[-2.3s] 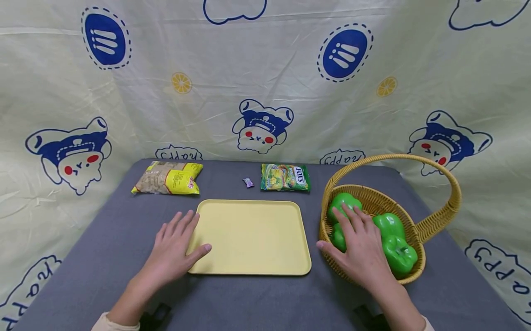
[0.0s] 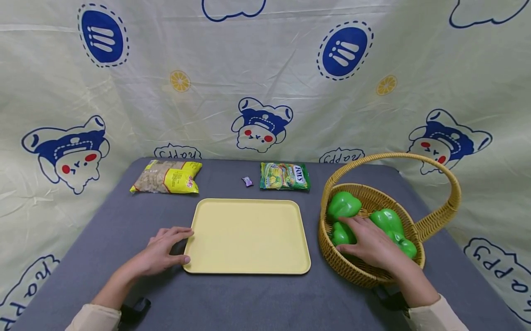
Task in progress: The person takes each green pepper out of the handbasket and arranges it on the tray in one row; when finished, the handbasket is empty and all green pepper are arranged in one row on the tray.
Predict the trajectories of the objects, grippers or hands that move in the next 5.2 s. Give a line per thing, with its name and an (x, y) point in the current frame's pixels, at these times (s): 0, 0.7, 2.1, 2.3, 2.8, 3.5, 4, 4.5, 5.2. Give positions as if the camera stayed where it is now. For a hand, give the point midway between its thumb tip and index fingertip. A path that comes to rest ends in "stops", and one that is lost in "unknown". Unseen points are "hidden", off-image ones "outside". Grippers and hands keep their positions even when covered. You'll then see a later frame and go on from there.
green bell pepper: (344, 235) (344, 236) (350, 226) (347, 225) (325, 223) (295, 220) (275, 221) (256, 224) (231, 230)
right hand: (344, 231) (345, 231) (356, 220) (353, 219) (333, 218) (308, 215) (288, 215) (268, 220) (245, 225)

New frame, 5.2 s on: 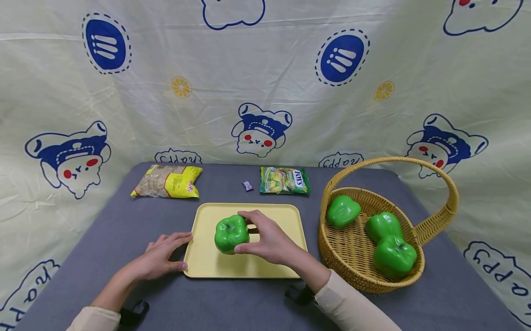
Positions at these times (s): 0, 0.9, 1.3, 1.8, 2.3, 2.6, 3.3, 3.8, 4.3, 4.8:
green bell pepper: (231, 234) (213, 242) (208, 242) (203, 242) (198, 241) stops
right hand: (246, 229) (228, 236) (223, 236) (219, 235) (215, 235) (214, 235) (228, 231) (248, 232) (267, 232) (301, 226)

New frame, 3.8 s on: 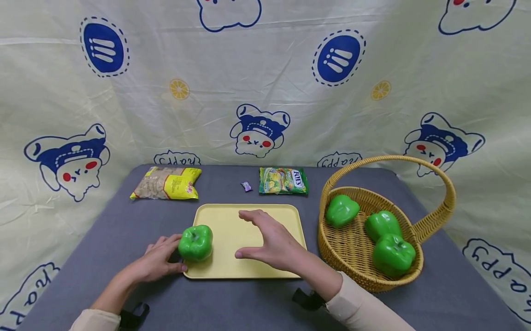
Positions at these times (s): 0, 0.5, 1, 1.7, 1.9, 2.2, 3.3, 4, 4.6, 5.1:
right hand: (247, 232) (266, 231) (300, 225) (337, 230) (348, 231) (364, 234) (393, 243) stops

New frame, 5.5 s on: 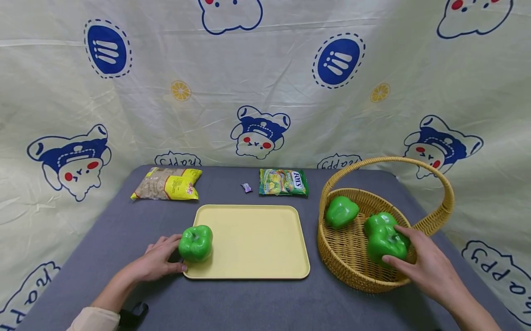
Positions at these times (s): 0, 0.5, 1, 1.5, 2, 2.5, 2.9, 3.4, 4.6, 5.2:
green bell pepper: (386, 246) (372, 237) (349, 232) (318, 228) (284, 228) (264, 230) (248, 231) (234, 237) (227, 242) (227, 241)
right hand: (393, 239) (379, 233) (358, 229) (329, 227) (294, 226) (273, 228) (259, 229) (244, 234) (237, 238) (239, 236)

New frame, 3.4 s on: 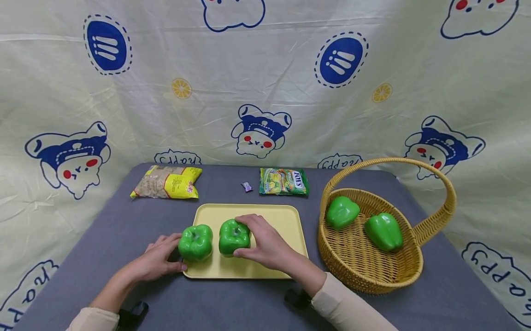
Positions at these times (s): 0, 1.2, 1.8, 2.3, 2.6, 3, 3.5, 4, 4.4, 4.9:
right hand: (245, 234) (237, 237) (239, 236) (250, 228) (259, 225) (277, 221) (297, 216) (323, 213) (339, 210) (349, 203)

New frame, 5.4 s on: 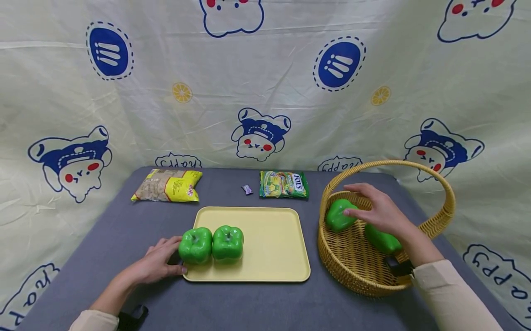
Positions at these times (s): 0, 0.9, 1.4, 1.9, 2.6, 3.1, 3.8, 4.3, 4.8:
right hand: (351, 199) (350, 201) (351, 203) (351, 205) (351, 208) stops

